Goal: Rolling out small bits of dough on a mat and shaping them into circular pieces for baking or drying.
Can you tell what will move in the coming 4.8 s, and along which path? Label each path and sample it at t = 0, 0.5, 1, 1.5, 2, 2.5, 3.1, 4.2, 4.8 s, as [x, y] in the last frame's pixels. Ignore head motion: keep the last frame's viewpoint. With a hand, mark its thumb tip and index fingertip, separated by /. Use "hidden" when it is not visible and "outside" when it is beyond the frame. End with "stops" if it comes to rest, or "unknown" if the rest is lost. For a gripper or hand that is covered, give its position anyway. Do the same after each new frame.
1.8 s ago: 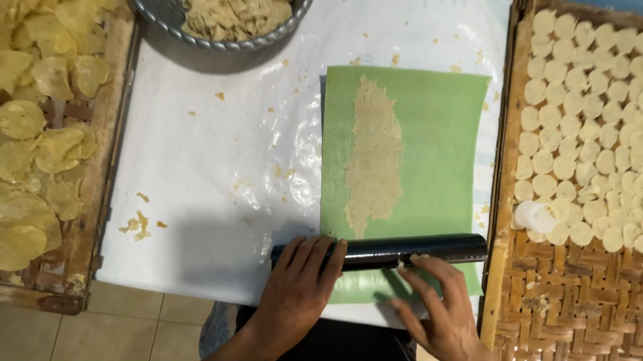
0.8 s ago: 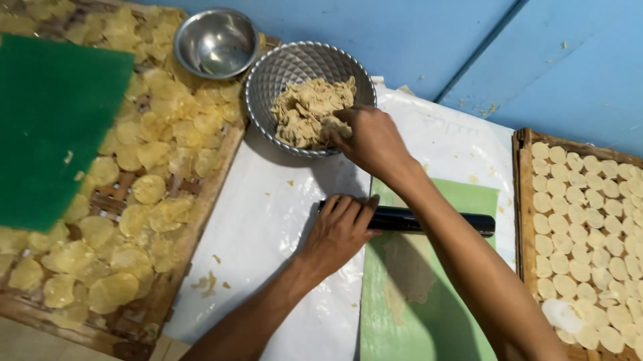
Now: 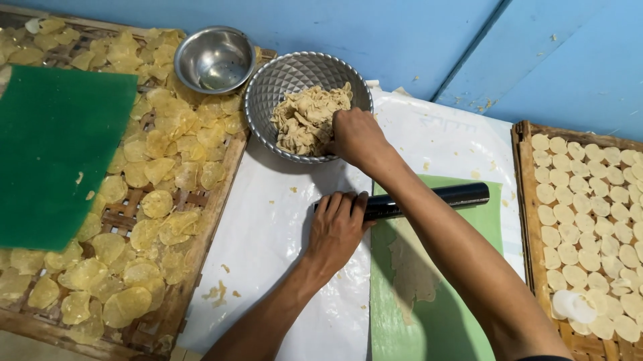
black rolling pin: [402, 204] [389, 172] [375, 163] [379, 163] [378, 164] [382, 166] [397, 182] [405, 231] [398, 218]
small bit of dough: hidden [341, 115] [396, 213] [389, 215] [387, 217] [383, 216] [379, 246] stops
left hand: [372, 221]/[364, 196] [368, 206]/[346, 184] [357, 199]/[329, 182] [357, 199]/[330, 180] [358, 199]/[331, 180] [359, 201]/[333, 181] [364, 211]/[342, 184] [383, 241]/[360, 204] [373, 199]/[351, 166]
right hand: [334, 142]/[337, 136] [342, 119]/[343, 116] [400, 212]/[400, 202] [397, 219]/[392, 213] [389, 223]/[389, 214] [389, 226]/[385, 213] [429, 220]/[413, 201] [406, 228]/[404, 195] [395, 187]/[397, 159]

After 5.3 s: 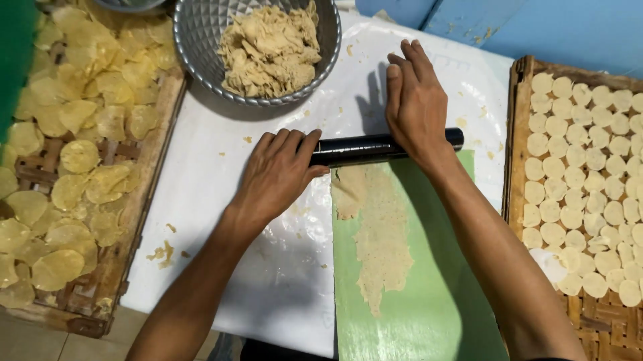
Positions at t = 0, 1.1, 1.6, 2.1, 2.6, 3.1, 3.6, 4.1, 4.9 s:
black rolling pin: [366, 149] [358, 145] [344, 112] [376, 175] [379, 204] [386, 250] [388, 242] [385, 192] [372, 133]
left hand: [327, 172]/[318, 134] [325, 148]/[303, 120] [319, 153]/[294, 130] [346, 198]/[331, 168] [351, 228]/[325, 180] [353, 297]/[335, 262] [341, 260]/[330, 230] [345, 204]/[321, 157] [333, 138]/[324, 106]
right hand: [393, 71]/[392, 56] [358, 94]/[360, 64] [393, 57]/[382, 49] [389, 155]/[390, 126] [385, 213]/[397, 166] [396, 299]/[402, 262] [397, 264]/[401, 227] [366, 211]/[377, 172] [378, 49]/[380, 33]

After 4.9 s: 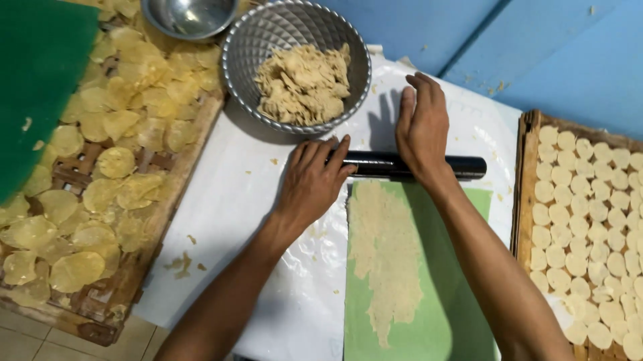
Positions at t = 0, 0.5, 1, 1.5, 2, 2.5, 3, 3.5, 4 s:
black rolling pin: [391, 165] [390, 158] [391, 163] [387, 151] [409, 147] [411, 201] [397, 222] [398, 225] [399, 227]
small bit of dough: hidden hidden [357, 104] [378, 236] [371, 232] [374, 232] hidden hidden hidden
left hand: [354, 167]/[348, 137] [338, 172]/[339, 153] [348, 174]/[348, 146] [358, 172]/[345, 143] [368, 172]/[352, 141] [370, 216]/[360, 184] [362, 234]/[348, 205] [368, 241]/[353, 189] [380, 234]/[361, 202]
right hand: [402, 91]/[404, 78] [319, 97]/[327, 91] [364, 108]/[363, 99] [388, 239]/[379, 232] [371, 243]/[372, 233] [397, 273]/[382, 232] [408, 223]/[417, 189] [409, 232]/[418, 197] [422, 210]/[426, 178]

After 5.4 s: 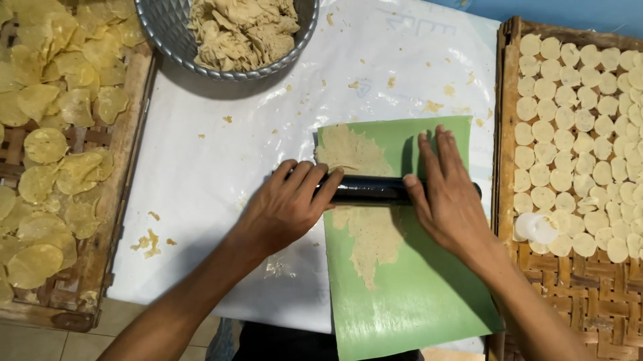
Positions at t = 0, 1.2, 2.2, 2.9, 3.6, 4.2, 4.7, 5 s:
black rolling pin: [374, 191] [372, 238] [381, 227] [379, 171] [371, 110] [362, 112] [360, 113] [367, 111]
left hand: [337, 199]/[339, 169] [326, 252]/[315, 214] [342, 274]/[321, 219] [348, 204]/[323, 152] [317, 119]/[313, 90] [311, 116]/[304, 107] [312, 112]/[311, 97] [313, 111]/[312, 95]
right hand: [405, 177]/[420, 136] [402, 271]/[415, 239] [397, 245]/[419, 193] [372, 189]/[386, 139] [395, 35]/[402, 19] [296, 12]/[303, 5] outside outside

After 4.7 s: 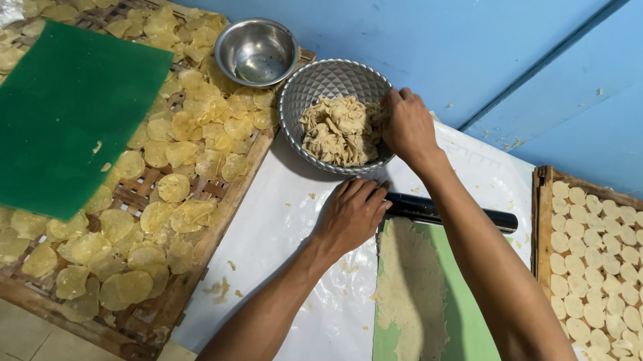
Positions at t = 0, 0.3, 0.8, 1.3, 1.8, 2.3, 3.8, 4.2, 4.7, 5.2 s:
black rolling pin: [426, 210] [432, 209] [434, 206] [431, 206] [433, 213] [442, 211] [446, 272] [444, 268] [440, 249] [444, 265]
small bit of dough: hidden hidden hidden [395, 104] [461, 219] [459, 269] hidden hidden [455, 279] [455, 279]
left hand: [388, 201]/[386, 191] [389, 201]/[387, 189] [391, 198]/[389, 184] [391, 198]/[391, 181] [392, 217]/[399, 192] [392, 214]/[399, 186] [397, 280]/[396, 250] [395, 279]/[390, 237] [411, 253]/[401, 211] [424, 278]/[425, 248]
right hand: [385, 125]/[387, 112] [383, 111]/[382, 106] [387, 110]/[386, 107] [394, 107]/[390, 100] [468, 213]/[448, 204] [457, 274]/[455, 265] [482, 281]/[480, 256] [474, 275]/[475, 241] [472, 229]/[467, 200] [475, 256]/[479, 223]

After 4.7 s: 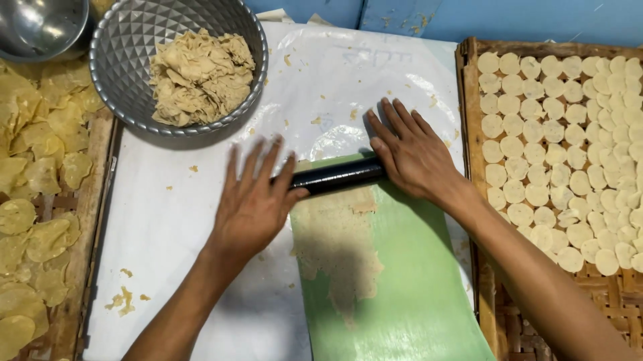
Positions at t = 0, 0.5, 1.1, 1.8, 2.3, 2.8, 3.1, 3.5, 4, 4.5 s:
black rolling pin: [345, 176] [348, 194] [342, 206] [342, 183] [341, 189] [337, 167] [331, 191] [333, 202] [359, 246] [351, 235]
left hand: [307, 192]/[291, 148] [326, 215]/[320, 183] [322, 218]/[311, 178] [323, 170]/[298, 126] [325, 180]/[293, 129] [320, 189]/[314, 153] [321, 209]/[309, 180] [339, 225]/[302, 171] [361, 299]/[342, 257] [324, 253]/[325, 233]
right hand: [375, 144]/[369, 110] [379, 173]/[381, 135] [375, 183]/[374, 144] [366, 136]/[366, 100] [365, 154]/[373, 111] [374, 86]/[379, 71] [355, 134]/[360, 106] [363, 169]/[367, 124] [408, 263]/[411, 213] [393, 246]/[396, 216]

